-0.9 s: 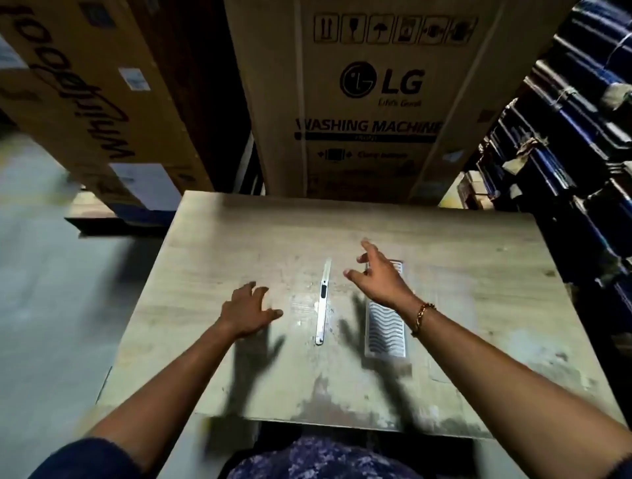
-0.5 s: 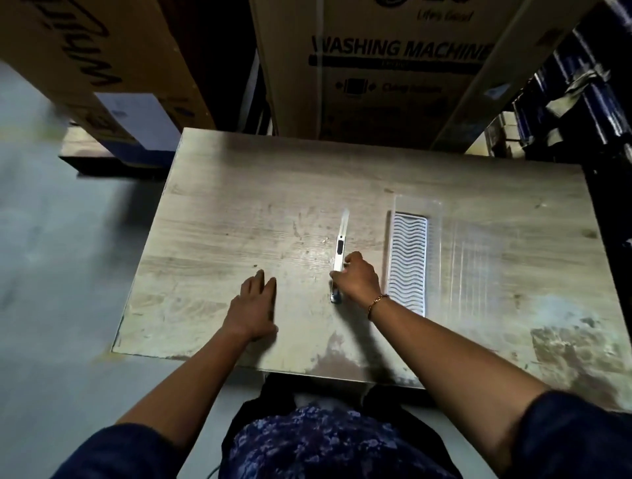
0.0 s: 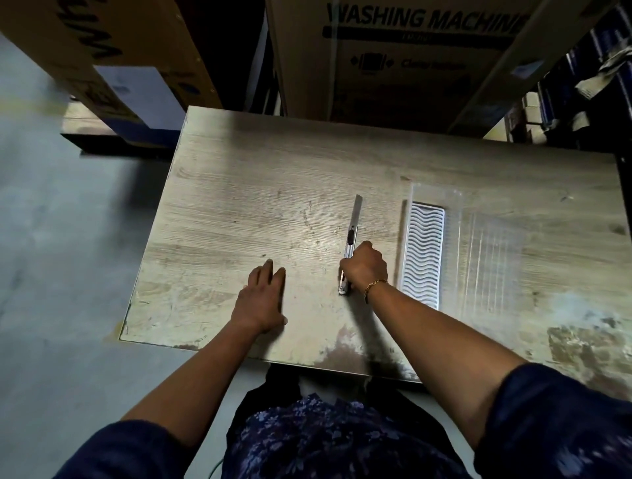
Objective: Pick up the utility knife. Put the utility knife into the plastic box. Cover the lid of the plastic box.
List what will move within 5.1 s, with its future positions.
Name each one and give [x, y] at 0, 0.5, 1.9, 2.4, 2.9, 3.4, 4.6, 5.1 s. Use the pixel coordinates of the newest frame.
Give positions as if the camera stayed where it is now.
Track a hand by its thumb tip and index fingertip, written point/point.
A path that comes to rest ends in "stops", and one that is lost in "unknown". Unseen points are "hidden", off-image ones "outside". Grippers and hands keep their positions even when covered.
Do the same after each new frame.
silver utility knife: [349, 255] [353, 259] [399, 242] [439, 222] [456, 268] [429, 266] stops
clear plastic lid: [491, 275] [491, 275] [491, 275] [491, 275] [491, 275] [491, 275] [539, 275] [437, 249]
left hand: [286, 321]/[280, 268] [286, 322]/[280, 268] [287, 321]/[280, 265] [287, 321]/[280, 265] [287, 322]/[281, 267] [333, 313]/[319, 276] [398, 290]/[391, 280] [412, 271]/[406, 257]
right hand: [347, 263]/[357, 256] [350, 262]/[351, 259] [403, 257]/[386, 232] [440, 250]/[449, 209] [455, 284]/[441, 258] [433, 263]/[433, 265] [549, 301]/[555, 302] [459, 277]/[461, 278]

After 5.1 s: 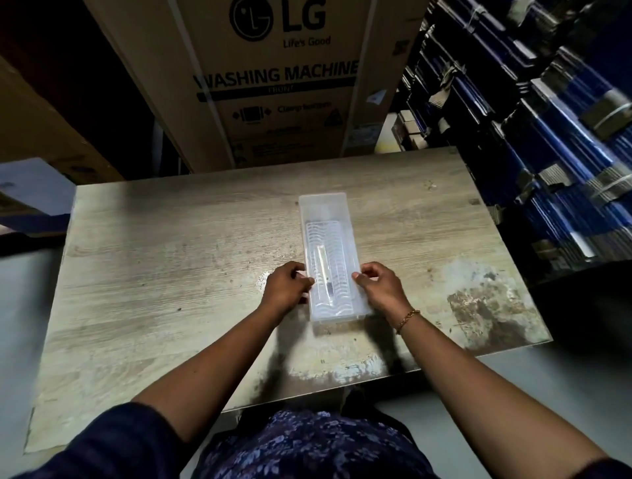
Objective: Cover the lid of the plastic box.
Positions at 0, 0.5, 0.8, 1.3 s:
left hand: [311, 282]/[306, 272] [317, 295]/[307, 278] [322, 321]/[313, 268] [318, 306]/[306, 252]
right hand: [353, 275]/[357, 276] [359, 278]/[361, 272] [356, 313]/[353, 267] [354, 295]/[349, 243]

